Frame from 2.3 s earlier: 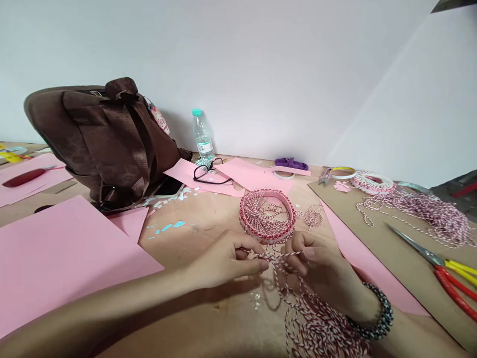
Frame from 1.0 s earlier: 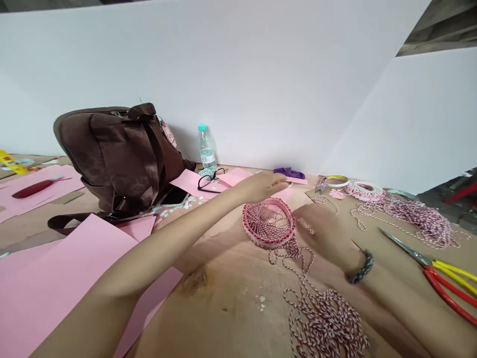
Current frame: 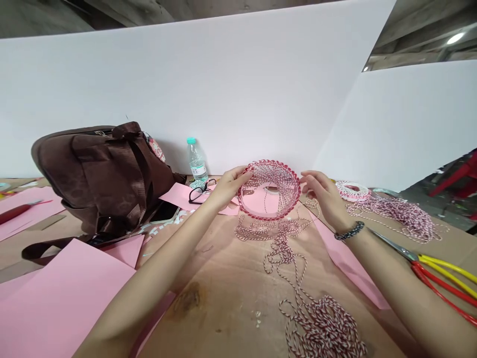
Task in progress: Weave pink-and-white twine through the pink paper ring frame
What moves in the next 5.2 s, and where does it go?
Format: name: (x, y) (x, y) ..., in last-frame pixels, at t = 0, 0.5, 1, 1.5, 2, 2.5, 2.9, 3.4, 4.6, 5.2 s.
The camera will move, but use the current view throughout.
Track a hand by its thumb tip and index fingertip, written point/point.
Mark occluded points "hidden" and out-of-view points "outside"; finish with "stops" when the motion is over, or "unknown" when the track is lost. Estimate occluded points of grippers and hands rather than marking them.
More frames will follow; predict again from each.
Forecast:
pink woven paper ring: (269, 190) (270, 199) (284, 179) (281, 189) (301, 181) (298, 184) (300, 185) (293, 186) (290, 188) (299, 184)
left hand: (255, 173)/(259, 171) (254, 170)/(261, 165) (263, 207)/(263, 204) (259, 209)/(260, 210) (252, 203)/(245, 207) (246, 215)/(252, 231) (260, 222)/(262, 230) (263, 218)/(264, 226) (260, 218)/(265, 222) (261, 217)/(262, 222)
right hand: (304, 176)/(299, 177) (294, 195)/(301, 202) (307, 191)/(305, 197) (301, 200)/(300, 205) (315, 195)/(316, 204) (311, 198)/(313, 207) (313, 198)/(313, 209) (309, 199)/(309, 208) (308, 200)/(308, 208) (317, 196)/(317, 206)

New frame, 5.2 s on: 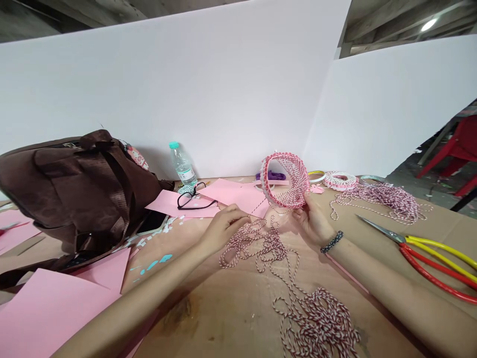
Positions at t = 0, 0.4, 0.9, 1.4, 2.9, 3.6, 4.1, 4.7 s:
pink woven paper ring: (285, 180) (283, 181) (287, 180) (287, 180) (250, 187) (246, 188) (248, 191) (251, 193)
pink-and-white twine: (310, 310) (309, 311) (310, 310) (312, 317) (312, 317) (313, 323) (308, 319) (300, 284)
left hand: (248, 218)/(251, 223) (242, 211)/(236, 215) (231, 218)/(231, 227) (239, 219)/(245, 226) (235, 205)/(233, 208) (231, 209)/(229, 206) (232, 211)/(231, 207) (233, 211)/(235, 207)
right hand: (303, 191)/(305, 201) (301, 191)/(301, 201) (303, 190)/(305, 201) (304, 190)/(306, 201) (288, 208)/(289, 207) outside outside (302, 184)/(302, 183)

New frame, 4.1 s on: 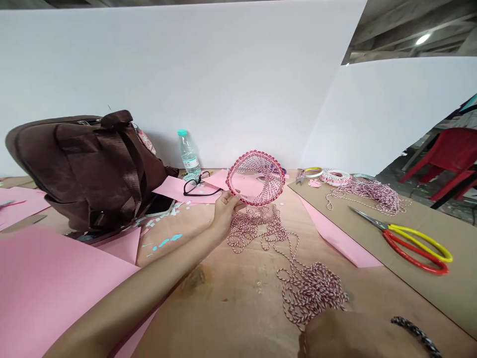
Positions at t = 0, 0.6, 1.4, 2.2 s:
pink woven paper ring: (256, 178) (257, 180) (259, 187) (260, 187)
pink-and-white twine: (306, 283) (302, 252) (303, 251) (303, 256)
right hand: outside (308, 171)/(308, 170) (297, 170)/(297, 177) (293, 177)/(295, 183)

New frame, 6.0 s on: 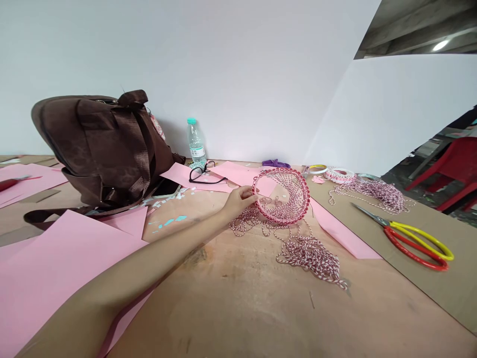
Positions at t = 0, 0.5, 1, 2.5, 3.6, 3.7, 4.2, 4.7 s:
pink woven paper ring: (281, 196) (280, 195) (275, 184) (256, 159) (252, 165) (249, 164) (242, 158) (248, 184)
pink-and-white twine: (306, 253) (306, 253) (306, 253) (282, 231) (259, 212) stops
long thin needle: (312, 298) (312, 298) (312, 298) hidden hidden (286, 153) (297, 176) (296, 181)
left hand: (260, 198)/(259, 193) (260, 197)/(259, 193) (254, 189)/(254, 185) (239, 173)/(238, 173) (241, 179)/(237, 181) (240, 178)/(236, 180) (231, 173)/(230, 175) (237, 177)/(227, 181)

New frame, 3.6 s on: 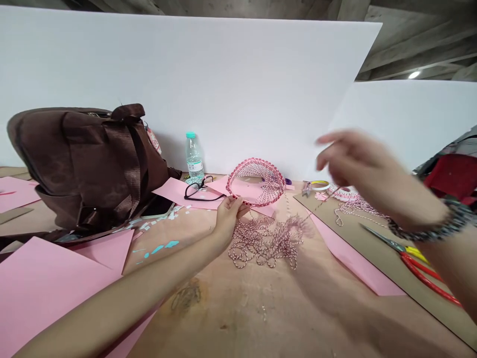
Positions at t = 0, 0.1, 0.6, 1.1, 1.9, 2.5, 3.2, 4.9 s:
pink woven paper ring: (256, 182) (253, 181) (245, 175) (251, 202) stops
pink-and-white twine: (268, 242) (269, 240) (266, 239) (266, 236) (276, 239) (281, 250) (293, 250) (285, 265)
long thin needle: hidden (296, 172) (307, 195) (304, 200) (309, 200) (360, 129) (460, 67) outside
left hand: (245, 198)/(240, 200) (243, 197)/(238, 199) (234, 191)/(232, 193) (240, 196)/(229, 199) (290, 202)/(286, 204) (232, 194)/(228, 201) (300, 214)/(281, 210) unknown
right hand: (313, 169)/(303, 171) (306, 175)/(301, 180) (312, 198)/(313, 203) (308, 205)/(305, 210) (307, 205)/(305, 211) (355, 135)/(352, 142) (429, 91)/(441, 94) outside/(24, 355)

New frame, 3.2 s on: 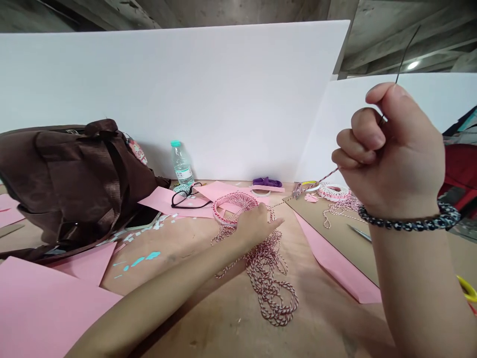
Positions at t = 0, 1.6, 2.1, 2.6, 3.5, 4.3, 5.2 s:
pink woven paper ring: (236, 208) (236, 208) (236, 208) (236, 208) (232, 202) (223, 182) (228, 191)
pink-and-white twine: (262, 264) (268, 274) (255, 248) (261, 279) (260, 260) (256, 262) (253, 257)
long thin needle: (399, 72) outside (119, 285) hidden hidden (254, 202) (251, 205)
large pink paper sheet: (41, 308) (41, 308) hidden hidden (82, 258) stops
right hand: (376, 97)/(378, 103) outside (128, 285)/(136, 286) (211, 212)/(211, 218) (258, 197)/(259, 202) (260, 202)/(262, 211) (257, 205)/(251, 211)

